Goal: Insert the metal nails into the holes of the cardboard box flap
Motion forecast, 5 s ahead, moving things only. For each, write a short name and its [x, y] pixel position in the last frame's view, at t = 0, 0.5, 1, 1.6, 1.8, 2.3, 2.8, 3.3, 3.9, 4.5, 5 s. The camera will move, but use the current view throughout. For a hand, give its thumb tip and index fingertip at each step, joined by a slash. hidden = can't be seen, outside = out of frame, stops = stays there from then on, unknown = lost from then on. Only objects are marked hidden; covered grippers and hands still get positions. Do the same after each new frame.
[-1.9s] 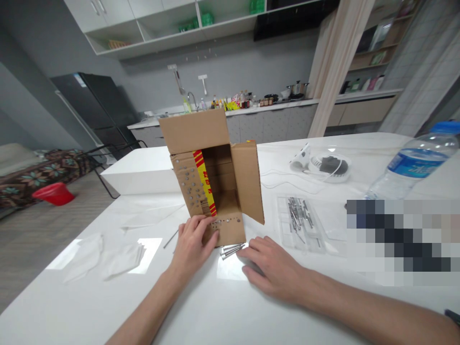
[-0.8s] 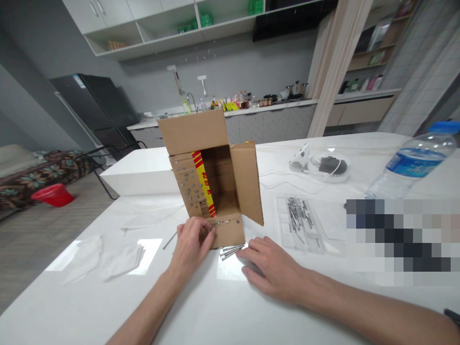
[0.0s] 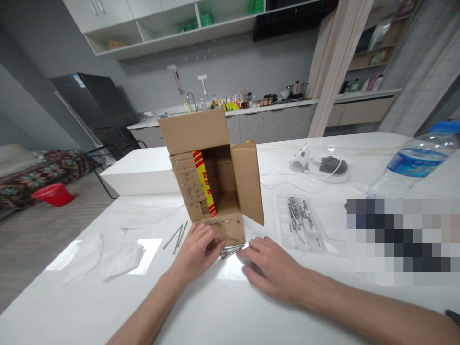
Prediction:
left hand: [222, 240]/[219, 245] [212, 231]/[213, 222] [212, 231]/[215, 223] [213, 232]/[216, 224] [213, 231]/[216, 225] [214, 232]/[217, 223] [214, 232]/[216, 226] [214, 232]/[215, 228] [215, 233]/[218, 232] [216, 234]/[219, 231] [214, 229]/[219, 226]

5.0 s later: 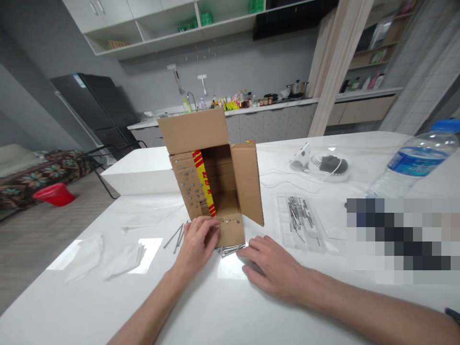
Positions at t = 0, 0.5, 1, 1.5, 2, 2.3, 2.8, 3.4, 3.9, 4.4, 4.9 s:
metal nail: [220, 223] [219, 227] [233, 245] hidden hidden hidden hidden hidden hidden hidden hidden
metal nail: hidden hidden hidden hidden hidden [225, 221] [224, 221] [221, 223] [234, 237] [236, 245] hidden
left hand: [214, 229]/[219, 225] [212, 233]/[216, 232] [224, 244]/[230, 244] [225, 246]/[229, 249] [213, 229]/[213, 233] [216, 223]/[220, 223] [217, 224]/[218, 226] [214, 223]/[214, 225] [226, 236]/[226, 241] [226, 239]/[228, 246] [226, 233]/[228, 233]

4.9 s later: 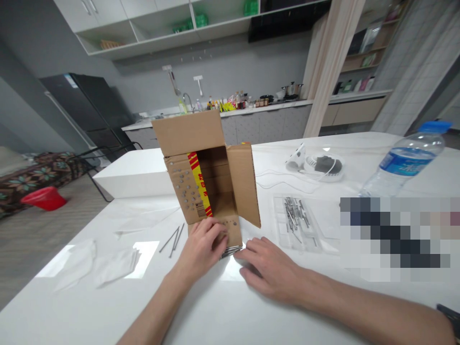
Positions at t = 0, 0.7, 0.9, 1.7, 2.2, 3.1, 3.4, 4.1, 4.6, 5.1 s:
metal nail: hidden [225, 223] [225, 223] [225, 229] [231, 247] hidden hidden hidden hidden hidden
left hand: [223, 235]/[225, 235] [220, 225]/[223, 225] [221, 224]/[223, 227] [220, 233]/[223, 235] [221, 239]/[224, 243] [214, 245]/[215, 249] [205, 248]/[208, 250] [209, 252]/[213, 256] [203, 252]/[208, 260] [205, 250]/[209, 255]

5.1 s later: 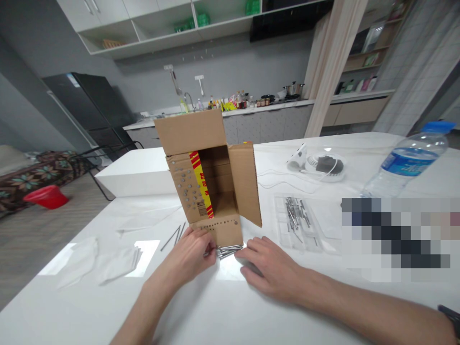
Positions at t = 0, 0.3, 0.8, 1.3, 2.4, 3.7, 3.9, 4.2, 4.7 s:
metal nail: [213, 251] [207, 251] [194, 228] [195, 224] [198, 225] [198, 222] [198, 222] [203, 225] hidden
left hand: [206, 249]/[210, 254] [207, 245]/[208, 250] [196, 230]/[196, 233] [195, 224]/[193, 226] [196, 225]/[194, 225] [198, 223]/[199, 230] [198, 223]/[200, 229] [202, 226]/[202, 223] [209, 232]/[209, 235]

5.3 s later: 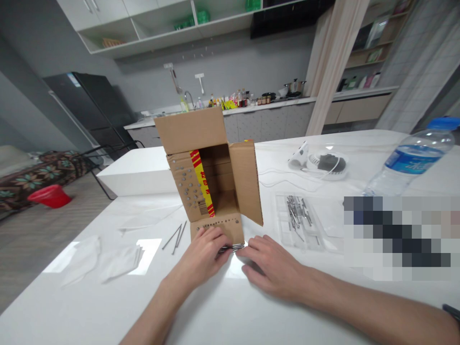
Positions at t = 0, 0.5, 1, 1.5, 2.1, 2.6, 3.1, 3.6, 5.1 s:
metal nail: [230, 247] [231, 249] [211, 226] [203, 222] [200, 224] [203, 224] [207, 225] hidden hidden
metal nail: hidden hidden hidden hidden hidden hidden hidden [232, 248] [208, 222]
left hand: [228, 248]/[229, 250] [225, 242]/[225, 250] [207, 226]/[209, 225] [198, 221]/[198, 221] [196, 220]/[195, 221] [201, 223]/[200, 225] [205, 225]/[204, 227] [225, 246]/[226, 248] [204, 223]/[206, 225]

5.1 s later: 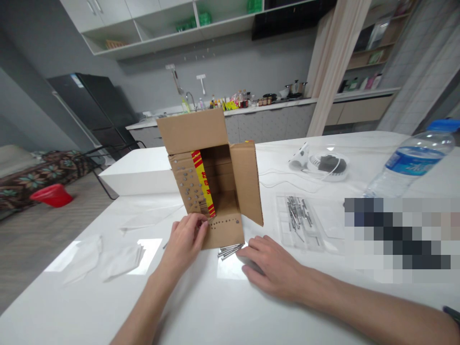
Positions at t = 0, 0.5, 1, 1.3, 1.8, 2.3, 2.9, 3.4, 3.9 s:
metal nail: [208, 222] [206, 223] [198, 223] [189, 220] [194, 226] [196, 220] [203, 221] [206, 224] [209, 226]
left hand: [205, 223]/[207, 225] [202, 221]/[203, 224] [196, 220]/[196, 220] [186, 218]/[185, 223] [193, 226]/[191, 229] [192, 221]/[189, 214] [198, 221]/[199, 220] [201, 225]/[205, 227] [204, 229]/[207, 231]

